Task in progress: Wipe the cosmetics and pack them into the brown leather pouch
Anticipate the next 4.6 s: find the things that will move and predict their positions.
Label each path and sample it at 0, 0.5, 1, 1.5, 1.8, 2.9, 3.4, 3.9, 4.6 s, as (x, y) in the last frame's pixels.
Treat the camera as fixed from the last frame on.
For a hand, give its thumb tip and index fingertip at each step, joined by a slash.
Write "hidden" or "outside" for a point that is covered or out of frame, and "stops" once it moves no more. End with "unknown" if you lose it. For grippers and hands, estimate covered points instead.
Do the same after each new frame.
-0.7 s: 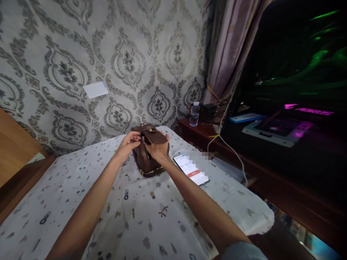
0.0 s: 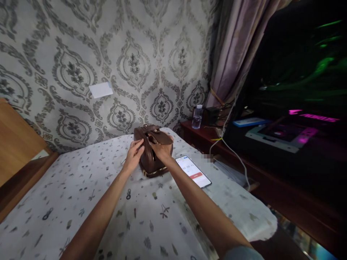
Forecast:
left hand: (144, 146)/(146, 139) (144, 146)/(145, 139) (144, 143)/(145, 140) (145, 131)/(148, 131) (144, 131)/(146, 132) unknown
right hand: (149, 137)/(150, 134) (149, 136)/(152, 134) (150, 137)/(150, 134) (150, 138)/(151, 134) (150, 140)/(152, 136) (160, 149)/(158, 142) (162, 156)/(160, 146) (162, 156)/(160, 144) (166, 153)/(167, 147)

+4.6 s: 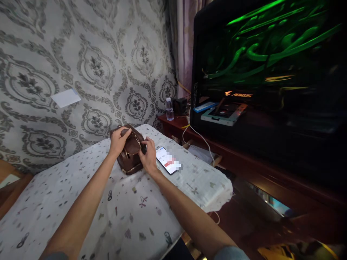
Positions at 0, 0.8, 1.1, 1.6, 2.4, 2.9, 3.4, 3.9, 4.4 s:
left hand: (131, 130)/(131, 133) (124, 138)/(125, 133) (120, 135)/(119, 139) (121, 138)/(119, 140) (122, 137)/(120, 137) (119, 139)/(118, 139) (121, 145)/(120, 145) (133, 133)/(133, 135) (133, 135)/(132, 137)
right hand: (139, 148)/(139, 143) (131, 154)/(141, 143) (130, 155)/(137, 144) (133, 154)/(139, 143) (131, 154)/(134, 143) (131, 154)/(134, 143) (130, 154)/(134, 143) (135, 154)/(138, 148) (135, 155)/(137, 149)

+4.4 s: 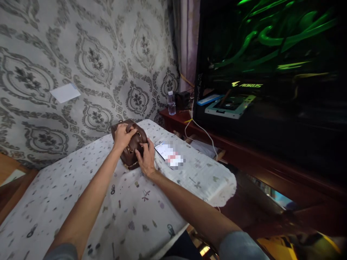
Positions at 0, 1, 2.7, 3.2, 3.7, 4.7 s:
right hand: (137, 149)/(138, 144) (143, 145)/(143, 148) (140, 144)/(142, 150) (142, 143)/(140, 145) (142, 143)/(139, 144) (142, 143)/(142, 136)

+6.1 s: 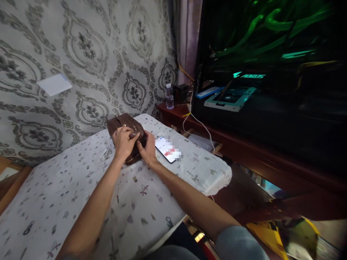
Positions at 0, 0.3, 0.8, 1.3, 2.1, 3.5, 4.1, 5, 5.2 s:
left hand: (138, 132)/(136, 135) (140, 135)/(138, 139) (122, 132)/(124, 133) (120, 134)/(121, 135) (118, 138)/(122, 135) (126, 152)/(129, 149) (136, 137)/(137, 139) (137, 152)/(139, 138) (138, 154)/(140, 141)
right hand: (138, 141)/(143, 131) (134, 141)/(143, 130) (130, 145)/(143, 130) (129, 145)/(143, 130) (129, 142)/(143, 129) (133, 143)/(143, 129) (145, 141)/(143, 131) (147, 134)/(144, 132) (143, 136)/(143, 130)

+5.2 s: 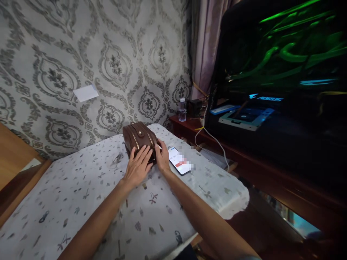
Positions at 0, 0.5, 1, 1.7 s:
left hand: (150, 161)/(154, 149) (145, 142)/(147, 132) (134, 159)/(135, 147) (119, 187)/(128, 179)

